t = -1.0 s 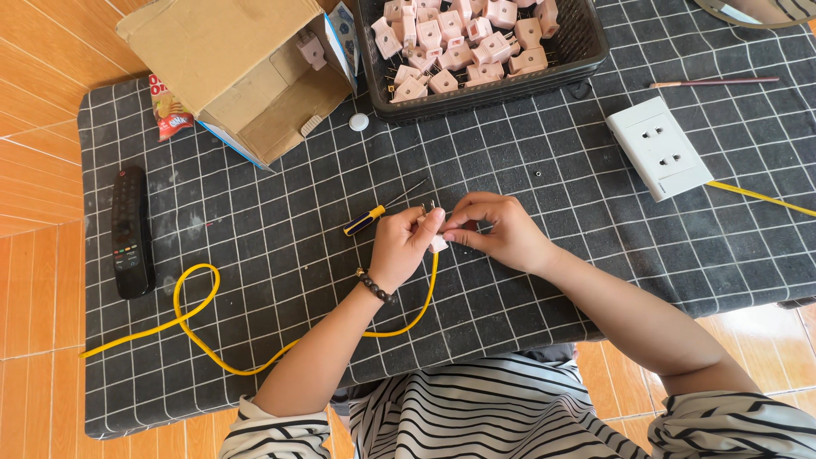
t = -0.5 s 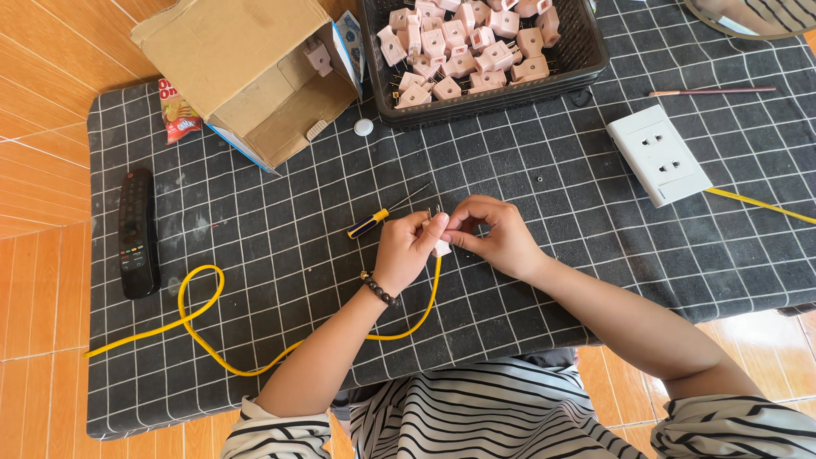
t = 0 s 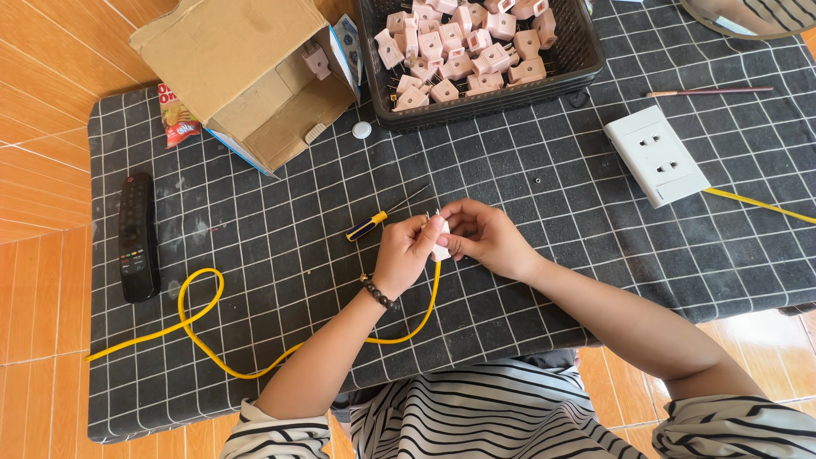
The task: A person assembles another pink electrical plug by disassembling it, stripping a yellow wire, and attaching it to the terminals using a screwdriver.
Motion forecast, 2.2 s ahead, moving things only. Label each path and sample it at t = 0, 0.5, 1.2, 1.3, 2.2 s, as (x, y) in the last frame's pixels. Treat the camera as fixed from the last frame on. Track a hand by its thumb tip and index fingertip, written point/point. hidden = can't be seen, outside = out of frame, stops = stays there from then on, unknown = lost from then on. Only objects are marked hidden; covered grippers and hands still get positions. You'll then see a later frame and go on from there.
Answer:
right hand: (437, 243)/(437, 221) (494, 201)/(490, 186) (532, 187)/(529, 176) (540, 184)/(539, 175) (541, 186)/(546, 183)

